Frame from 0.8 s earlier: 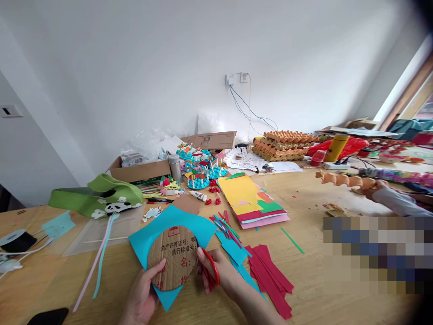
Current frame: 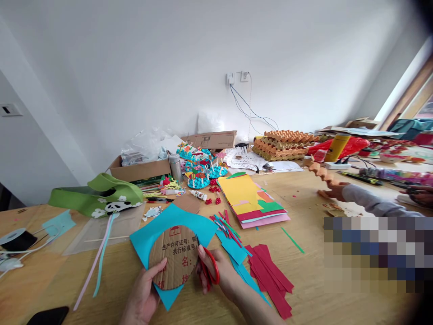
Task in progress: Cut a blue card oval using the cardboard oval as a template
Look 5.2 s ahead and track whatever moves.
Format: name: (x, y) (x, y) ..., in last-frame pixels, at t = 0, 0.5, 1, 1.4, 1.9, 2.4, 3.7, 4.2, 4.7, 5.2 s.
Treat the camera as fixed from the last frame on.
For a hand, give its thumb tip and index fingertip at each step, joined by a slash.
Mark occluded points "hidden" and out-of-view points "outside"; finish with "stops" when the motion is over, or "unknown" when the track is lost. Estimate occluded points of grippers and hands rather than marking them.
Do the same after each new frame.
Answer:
red-handled scissors: (208, 262) (208, 263) (208, 263) (208, 263) (208, 262) (209, 261) (212, 260) (215, 260) (214, 265) (216, 264)
right hand: (199, 243)/(200, 273) (197, 247)/(200, 273) (199, 244)/(199, 276) (198, 244)/(201, 274) (197, 246)/(201, 274) (199, 245)/(206, 275) (201, 246)/(202, 273) (203, 248)/(208, 278) (201, 248)/(207, 277) (203, 253)/(210, 280)

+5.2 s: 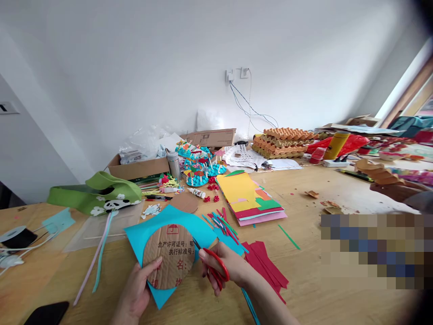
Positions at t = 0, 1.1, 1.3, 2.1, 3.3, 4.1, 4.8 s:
printed cardboard oval template: (169, 256) (172, 261) (172, 261) (172, 261) (173, 262) (172, 267) (172, 267)
left hand: (165, 257)/(159, 242) (167, 259)/(165, 244) (167, 259)/(165, 244) stops

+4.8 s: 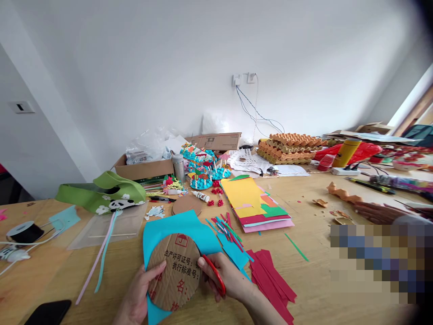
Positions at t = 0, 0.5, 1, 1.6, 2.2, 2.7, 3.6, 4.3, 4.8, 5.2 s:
printed cardboard oval template: (174, 272) (174, 275) (173, 277) (173, 276) (173, 276) (171, 284) (171, 288) (172, 291) (172, 294) (166, 293)
blue card sheet: (182, 228) (182, 229) (183, 231) (183, 231) (183, 231) (184, 237) (188, 240) (188, 242) (189, 244) (182, 243)
red-handled scissors: (212, 273) (214, 274) (213, 274) (212, 275) (211, 275) (212, 279) (214, 280) (214, 281) (216, 286) (210, 284)
left hand: (168, 260)/(169, 250) (168, 262)/(169, 250) (167, 264)/(167, 250) (167, 263)/(168, 253) (167, 264)/(168, 251) (166, 267)/(170, 257) (166, 273)/(171, 261) (166, 273)/(172, 262) (166, 276)/(173, 265) (159, 277)/(169, 262)
right hand: (199, 259)/(207, 281) (199, 259)/(210, 289) (198, 262)/(209, 288) (196, 262)/(208, 284) (193, 269)/(214, 280) (197, 268)/(211, 295) (195, 272)/(214, 291) (194, 275)/(212, 289) (198, 274)/(216, 304) (191, 272)/(208, 305)

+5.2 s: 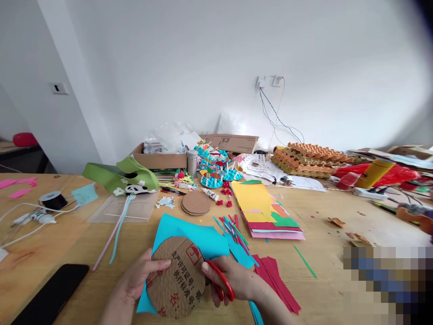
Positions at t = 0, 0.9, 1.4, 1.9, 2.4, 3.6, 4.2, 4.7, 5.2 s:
printed cardboard oval template: (176, 277) (165, 266) (166, 265) (167, 265) (167, 266) (170, 271) (170, 271) (171, 275) (172, 277)
blue card sheet: (194, 235) (176, 226) (177, 226) (178, 226) (177, 227) (176, 230) (178, 229) stops
red-handled scissors: (219, 278) (204, 253) (204, 249) (203, 248) (206, 250) (206, 252) (206, 251) (209, 253) (208, 253)
left hand: (171, 261)/(179, 250) (160, 252)/(166, 242) (160, 252)/(166, 243) (160, 252)/(166, 242) (162, 253)/(169, 243) (164, 259)/(173, 243) (164, 259)/(171, 244) (166, 261)/(174, 246) (167, 263)/(176, 246)
right hand: (202, 263)/(214, 297) (184, 248)/(204, 269) (186, 244)/(201, 262) (184, 245)/(201, 258) (187, 248)/(205, 260) (186, 251)/(207, 264) (186, 247)/(206, 260) (189, 254)/(208, 265) (187, 254)/(207, 266)

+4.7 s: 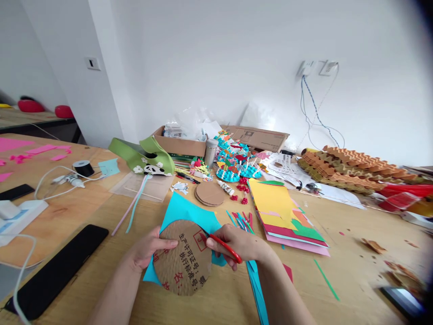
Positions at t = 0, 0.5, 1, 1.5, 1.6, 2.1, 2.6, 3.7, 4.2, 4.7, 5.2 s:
printed cardboard oval template: (183, 257) (183, 260) (183, 260) (185, 264) (185, 265) (185, 267) (185, 272) (184, 275) (184, 276) (185, 278) (185, 282)
blue card sheet: (193, 217) (194, 219) (194, 219) (197, 217) (197, 218) (196, 219) (198, 223) (197, 224) (198, 225) stops
red-handled scissors: (225, 246) (223, 246) (222, 246) (224, 248) (224, 249) (222, 248) (226, 253) (225, 254) (224, 253) (222, 255) (222, 258)
left hand: (179, 243)/(187, 231) (180, 246)/(190, 231) (181, 245)/(189, 233) (181, 238)/(188, 232) (182, 238)/(189, 233) (182, 239)/(189, 234) (184, 244)/(190, 243) (183, 246)/(191, 244) (183, 246)/(188, 246) (184, 248)/(192, 246) (185, 250)/(194, 246)
right hand: (204, 243)/(221, 257) (203, 243)/(220, 258) (202, 245)/(220, 252) (204, 244)/(220, 259) (203, 246)/(220, 260) (202, 248)/(221, 258) (207, 254)/(225, 264) (204, 257)/(226, 264) (202, 255)/(223, 262) (201, 257)/(221, 265) (202, 261)/(224, 265)

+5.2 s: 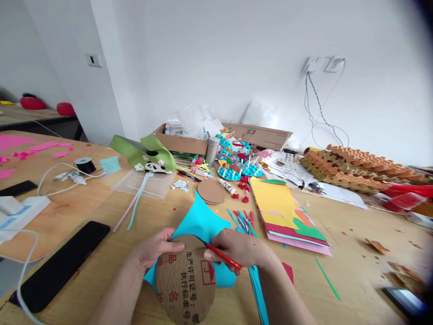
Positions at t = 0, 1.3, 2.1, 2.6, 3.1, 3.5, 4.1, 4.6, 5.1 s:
printed cardboard oval template: (185, 279) (183, 287) (183, 289) (183, 289) (182, 289) (183, 289) (182, 291) (186, 256) (182, 223)
blue card sheet: (201, 224) (199, 232) (200, 233) (199, 233) (199, 233) (199, 234) (199, 235) (218, 257) (212, 245)
red-handled scissors: (223, 255) (225, 260) (222, 262) (222, 260) (221, 260) (222, 260) (222, 261) (227, 245) (224, 228)
left hand: (186, 247)/(195, 243) (186, 256)/(196, 249) (186, 258)/(196, 253) (186, 257)/(197, 251) (186, 258)/(197, 251) (186, 259)/(197, 253) (188, 259)/(197, 254) (179, 235)/(181, 228) (173, 215)/(176, 209)
right hand: (202, 258)/(225, 263) (206, 267)/(230, 267) (203, 269)/(227, 267) (203, 265)/(227, 266) (202, 265)/(225, 268) (203, 267)/(228, 265) (202, 269)/(227, 263) (208, 246)/(224, 255) (209, 219)/(219, 236)

